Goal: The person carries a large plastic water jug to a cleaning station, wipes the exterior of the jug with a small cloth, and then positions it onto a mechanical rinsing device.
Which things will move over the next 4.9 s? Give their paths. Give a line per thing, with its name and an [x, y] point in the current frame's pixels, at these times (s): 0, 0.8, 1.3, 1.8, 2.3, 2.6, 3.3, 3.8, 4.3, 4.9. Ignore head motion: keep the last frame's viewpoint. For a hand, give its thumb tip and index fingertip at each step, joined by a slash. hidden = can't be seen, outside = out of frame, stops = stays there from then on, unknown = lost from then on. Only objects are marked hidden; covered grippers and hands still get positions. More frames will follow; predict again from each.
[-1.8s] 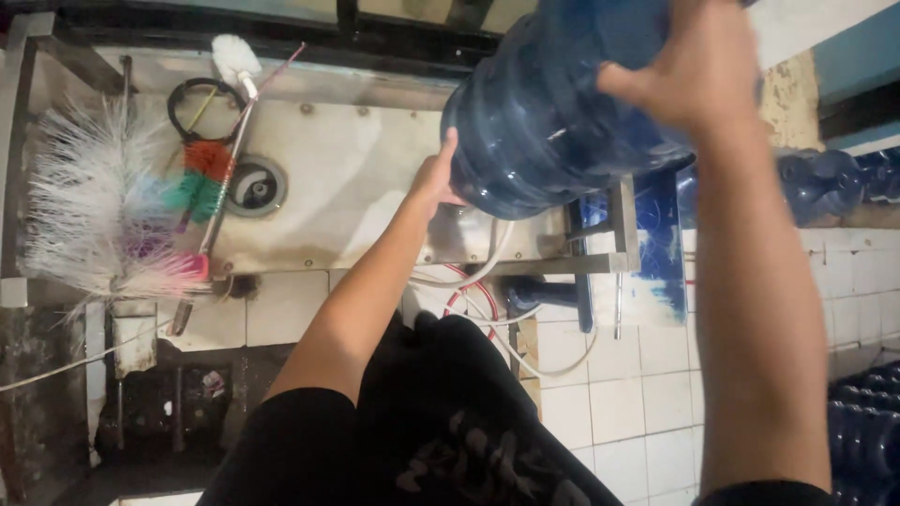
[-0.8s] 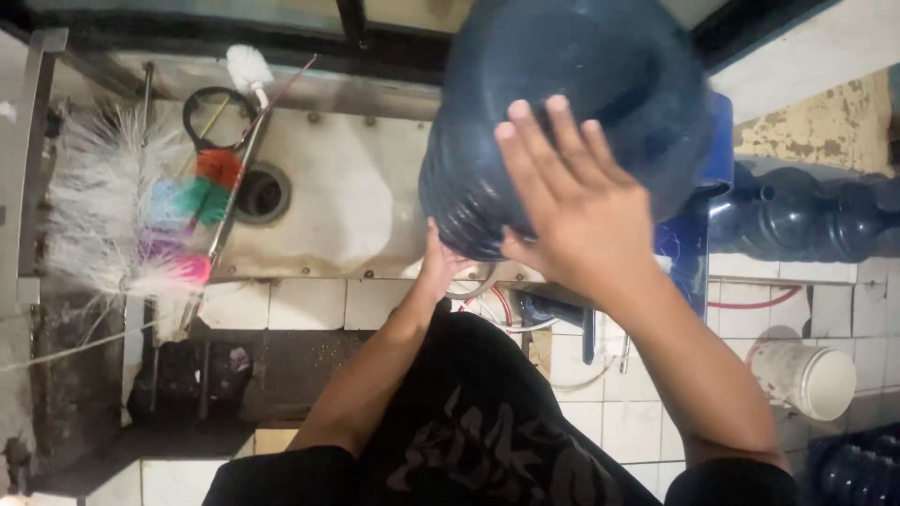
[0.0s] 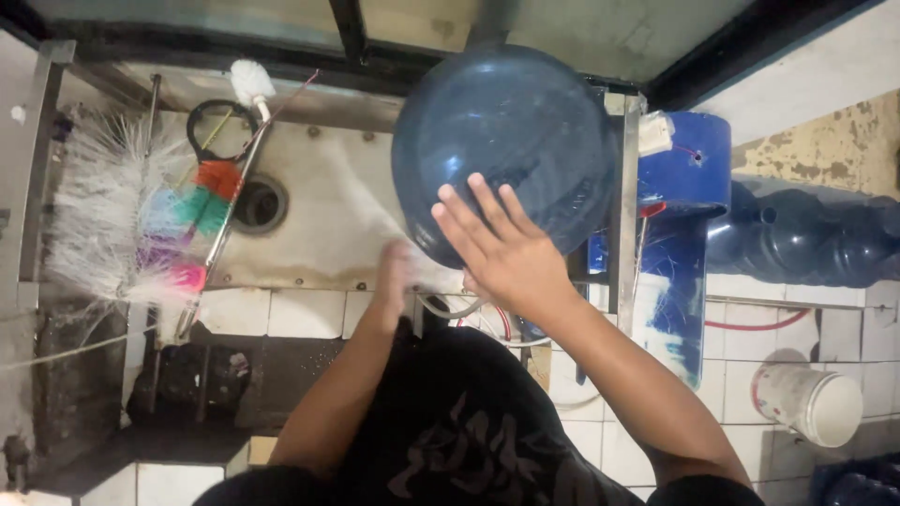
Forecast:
large blue plastic water jug: [503, 157] [522, 151] [505, 172] [499, 170] [500, 194] [491, 197] [481, 207] [490, 205] stops
left hand: [390, 240]/[408, 233] [535, 187]/[521, 124] [515, 211]/[502, 149] [511, 212]/[498, 148] [514, 212]/[518, 125] [585, 218]/[588, 148] [514, 321]/[548, 262] [576, 177]/[556, 111] [540, 346]/[534, 324] [486, 168]/[476, 81]
right hand: [474, 273]/[438, 206] [653, 195]/[647, 212] [652, 211]/[641, 215] [648, 228]/[658, 215] [502, 266]/[529, 212] [470, 317]/[474, 274] [558, 202]/[572, 148] [446, 316]/[482, 250] [555, 164]/[572, 117] [499, 304]/[534, 242]

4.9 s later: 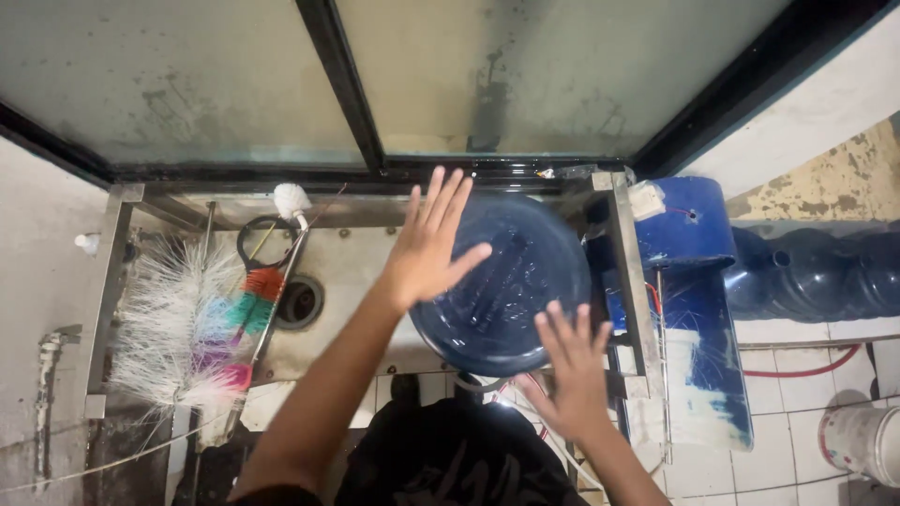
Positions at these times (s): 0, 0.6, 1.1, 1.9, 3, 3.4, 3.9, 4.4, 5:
large blue plastic water jug: [498, 282] [499, 288] [513, 274] [483, 248] [498, 293] [504, 278] [503, 275] [500, 277] [496, 280]
left hand: [490, 253]/[472, 186] [589, 357]/[584, 339] [594, 380]/[586, 360] [485, 153]/[447, 171] [461, 304]/[427, 249] [499, 236]/[474, 178] [495, 234]/[471, 182] [491, 239]/[464, 187] [390, 259]/[421, 249]
right hand: [518, 373]/[541, 312] [577, 256]/[586, 219] [617, 237]/[609, 227] [551, 293]/[581, 249] [594, 288]/[579, 260] [645, 319]/[649, 311] [693, 264]/[647, 271] [698, 226]/[672, 229] [614, 298]/[580, 277]

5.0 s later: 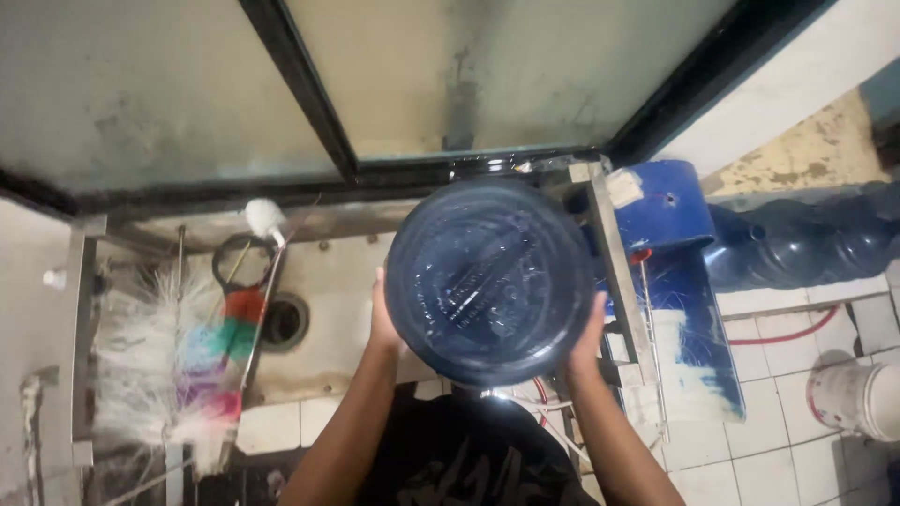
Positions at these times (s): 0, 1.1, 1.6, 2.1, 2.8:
large blue plastic water jug: [488, 281] [469, 406] outside outside outside
left hand: [378, 269]/[410, 256] [332, 316]/[399, 301] outside outside outside
right hand: [607, 290]/[571, 271] outside/[584, 473] outside outside outside

